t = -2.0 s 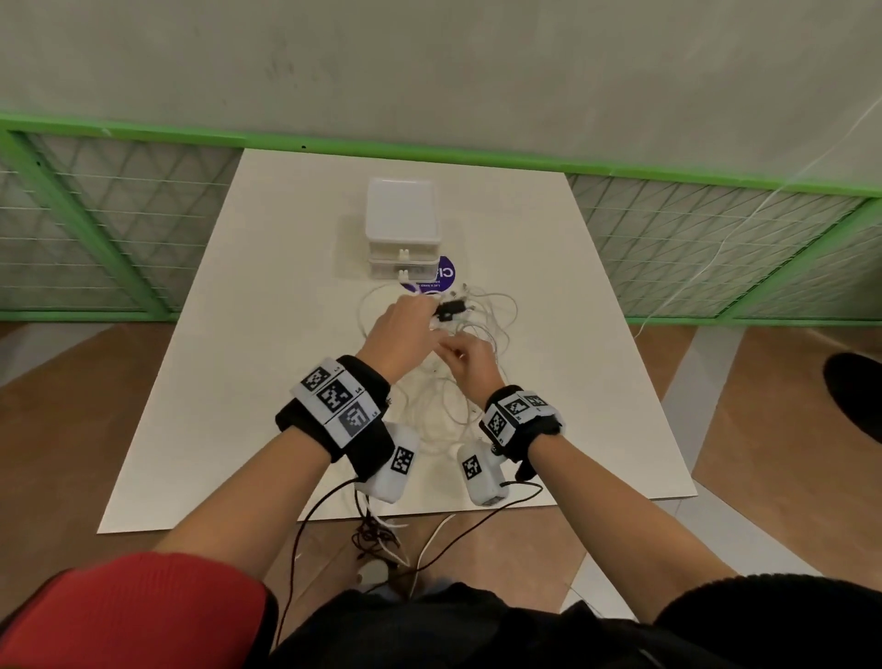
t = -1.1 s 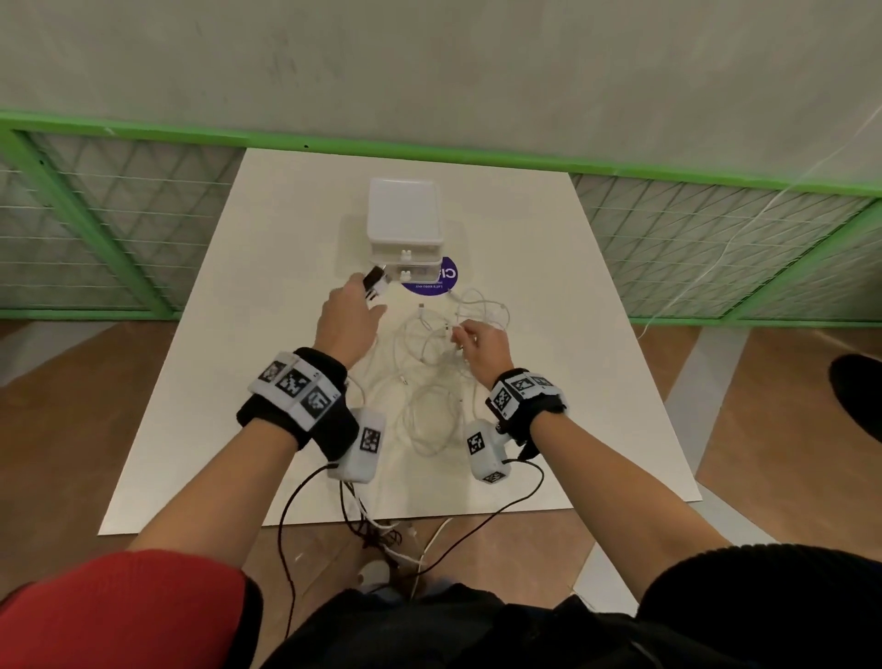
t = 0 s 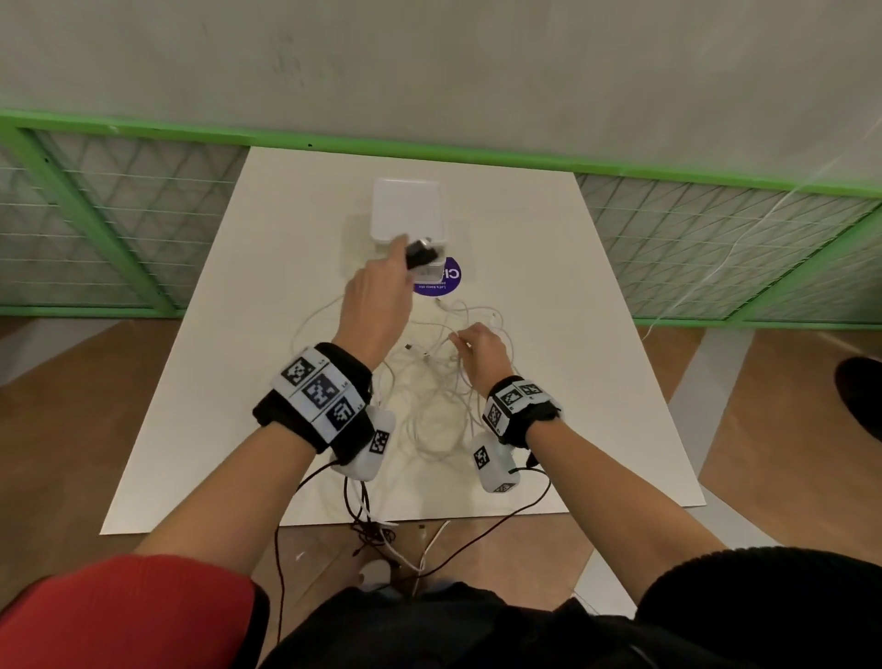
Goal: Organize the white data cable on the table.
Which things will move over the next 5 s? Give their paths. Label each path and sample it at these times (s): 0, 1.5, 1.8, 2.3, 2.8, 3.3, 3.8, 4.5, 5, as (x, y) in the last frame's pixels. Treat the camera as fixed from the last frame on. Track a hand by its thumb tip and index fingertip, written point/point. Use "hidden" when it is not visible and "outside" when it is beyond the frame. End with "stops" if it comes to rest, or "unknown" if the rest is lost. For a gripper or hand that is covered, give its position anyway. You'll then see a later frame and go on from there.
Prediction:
bundle of black and white cables: (416, 257) (401, 273) (378, 233) (403, 212) (441, 326) (403, 311) (442, 299) (427, 302) (402, 299)
tangled white data cable: (436, 366) (439, 364) (438, 388) (489, 391) (489, 391) (489, 391) (484, 370) (458, 372) (455, 352)
left hand: (411, 270)/(404, 241) (416, 278)/(401, 304) (401, 232)/(403, 237) (424, 211)/(436, 230) (457, 319)/(457, 343) (414, 306)/(415, 331) (451, 296)/(452, 320) (446, 309)/(444, 319) (422, 305)/(420, 316)
right hand: (454, 337)/(458, 356) (457, 299)/(448, 276) (441, 348)/(439, 369) (470, 535)/(468, 498) (411, 449)/(417, 469) (443, 411)/(426, 410) (460, 426)/(469, 426) (456, 314)/(443, 325) (479, 303)/(471, 310)

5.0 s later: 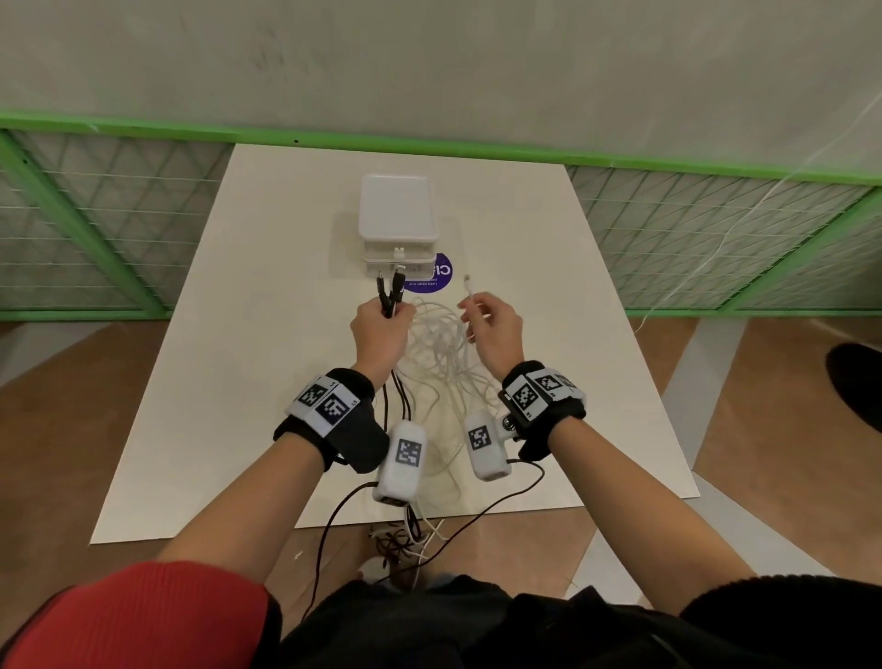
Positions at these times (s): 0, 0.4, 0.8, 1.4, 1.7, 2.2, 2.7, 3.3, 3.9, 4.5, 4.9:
bundle of black and white cables: (390, 298) (415, 277) (381, 248) (357, 218) (448, 294) (414, 268) (397, 248) (356, 198) (455, 298) (409, 253) (357, 193)
tangled white data cable: (444, 352) (443, 365) (436, 360) (427, 369) (439, 389) (443, 383) (443, 369) (433, 374) (442, 393) (436, 369) (432, 366)
left hand: (411, 304)/(409, 316) (440, 274)/(438, 279) (395, 247)/(408, 261) (375, 217)/(391, 235) (434, 301)/(435, 302) (419, 273)/(423, 281) (401, 252)/(414, 268) (357, 206)/(370, 218) (436, 311)/(439, 306) (403, 268)/(399, 261) (357, 211)/(354, 209)
right hand: (469, 300)/(460, 308) (438, 289)/(432, 258) (426, 322)/(420, 334) (439, 338)/(435, 352) (431, 336)/(428, 351) (423, 337)/(406, 343) (429, 357)/(429, 366) (434, 378)/(456, 382) (438, 352)/(434, 357) (435, 365)/(441, 370) (456, 367)/(455, 371)

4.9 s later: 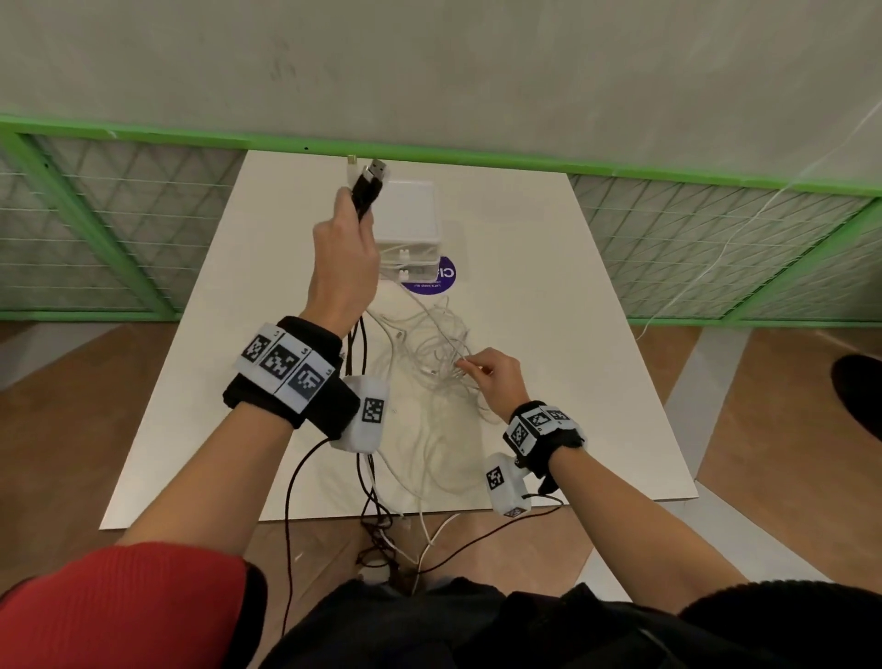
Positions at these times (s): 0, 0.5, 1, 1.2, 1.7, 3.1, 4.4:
bundle of black and white cables: (365, 192) (466, 315) (428, 272) (397, 241) (451, 259) (396, 256) (351, 164)
tangled white data cable: (434, 356) (447, 388) (444, 364) (435, 357) (438, 360) (433, 365) (456, 415)
left hand: (365, 208)/(362, 207) (445, 321)/(451, 312) (421, 279)/(420, 273) (390, 252)/(390, 249) (424, 269)/(435, 246) (383, 272)/(389, 269) (365, 161)/(379, 201)
right hand: (458, 364)/(457, 368) (449, 348)/(451, 359) (450, 351)/(451, 350) (451, 346)/(448, 343) (446, 341)/(444, 343) (463, 300)/(450, 299) (502, 533)/(498, 500)

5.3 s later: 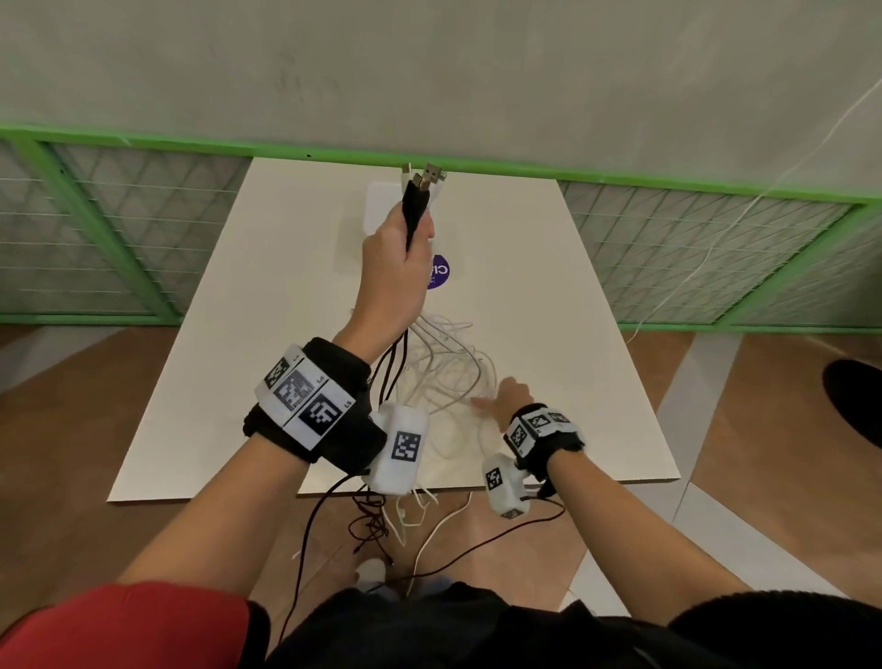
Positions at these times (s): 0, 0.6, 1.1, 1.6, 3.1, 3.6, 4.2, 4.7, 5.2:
bundle of black and white cables: (415, 210) (401, 186) (418, 245) (464, 275) (370, 227) (381, 213) (396, 224) (391, 217) (431, 230)
tangled white data cable: (448, 370) (444, 367) (454, 381) (467, 398) (432, 339) (436, 343) (440, 352) (441, 365) (451, 364)
left hand: (420, 213)/(428, 236) (410, 194)/(420, 221) (425, 253)/(431, 279) (473, 278)/(476, 307) (382, 232)/(388, 258) (393, 212)/(400, 241) (406, 228)/(418, 254) (405, 221)/(414, 243) (440, 236)/(445, 260)
right hand: (469, 400)/(499, 398) (452, 464)/(450, 459) (505, 423)/(505, 402) (468, 423)/(466, 414) (460, 356)/(460, 360) (450, 389)/(419, 366) (444, 322)/(434, 331) (449, 339)/(445, 358) (451, 355)/(444, 365)

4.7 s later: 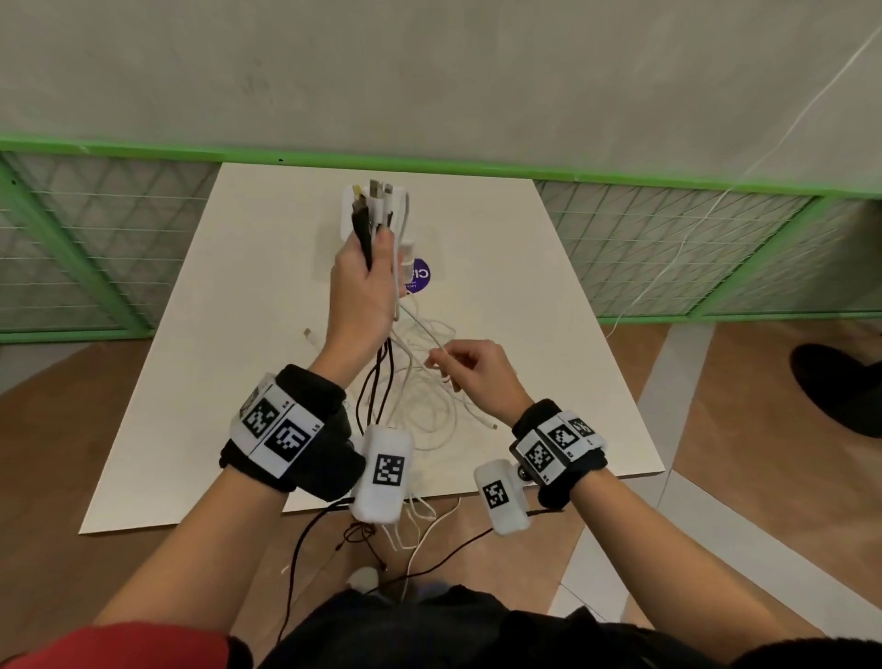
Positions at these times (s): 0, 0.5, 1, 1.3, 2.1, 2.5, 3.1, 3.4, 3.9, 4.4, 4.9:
bundle of black and white cables: (369, 228) (412, 240) (443, 320) (442, 314) (398, 209) (358, 197) (368, 202) (381, 205) (375, 308) (440, 401) (415, 324)
tangled white data cable: (427, 375) (437, 373) (437, 394) (436, 391) (417, 354) (408, 359) (423, 359) (425, 357) (420, 399) (431, 407) (438, 412)
left hand: (385, 231)/(395, 254) (421, 245)/(427, 270) (426, 337)/(425, 332) (431, 323)/(432, 329) (408, 206)/(415, 238) (367, 192)/(379, 223) (377, 196)/(388, 225) (386, 200)/(398, 231) (388, 309)/(389, 349) (452, 413)/(441, 436) (424, 319)/(428, 350)
right hand: (434, 348)/(431, 367) (436, 362)/(430, 372) (435, 353)/(441, 367) (433, 358)/(429, 362) (419, 362)/(415, 328) (433, 346)/(427, 360) (470, 276)/(452, 271) (460, 282)/(443, 282) (430, 459)/(411, 459) (437, 449)/(421, 441) (452, 371)/(432, 382)

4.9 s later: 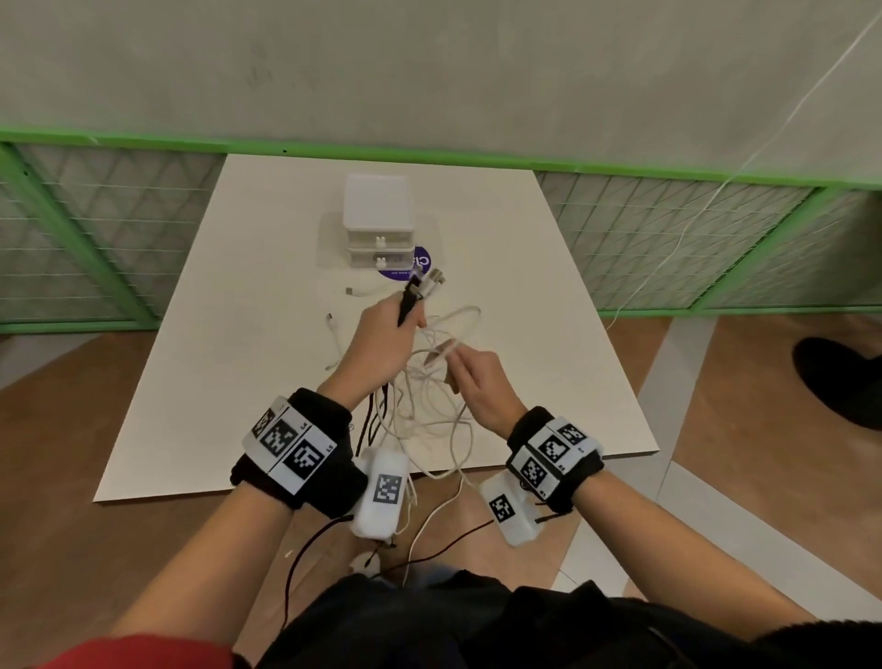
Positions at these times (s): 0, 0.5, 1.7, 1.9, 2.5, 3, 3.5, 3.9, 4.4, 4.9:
bundle of black and white cables: (412, 297) (425, 333) (377, 309) (400, 311) (408, 341) (381, 327) (401, 301) (390, 295) (399, 286) (345, 206)
tangled white data cable: (433, 375) (451, 381) (410, 382) (417, 387) (420, 366) (420, 366) (439, 365) (431, 340) (408, 329) (395, 313)
left hand: (421, 292)/(424, 320) (434, 337)/(427, 362) (380, 322)/(392, 328) (398, 326)/(409, 317) (417, 332)/(416, 358) (388, 331)/(397, 342) (412, 297)/(418, 311) (398, 295)/(408, 307) (416, 277)/(423, 294) (360, 202)/(375, 213)
right hand: (448, 344)/(429, 355) (478, 413)/(462, 386) (447, 407)/(441, 333) (411, 422)/(408, 334) (387, 506)/(398, 508) (410, 441)/(395, 403) (482, 393)/(490, 399) (469, 333)/(467, 343) (417, 301)/(406, 275) (423, 323)/(421, 350)

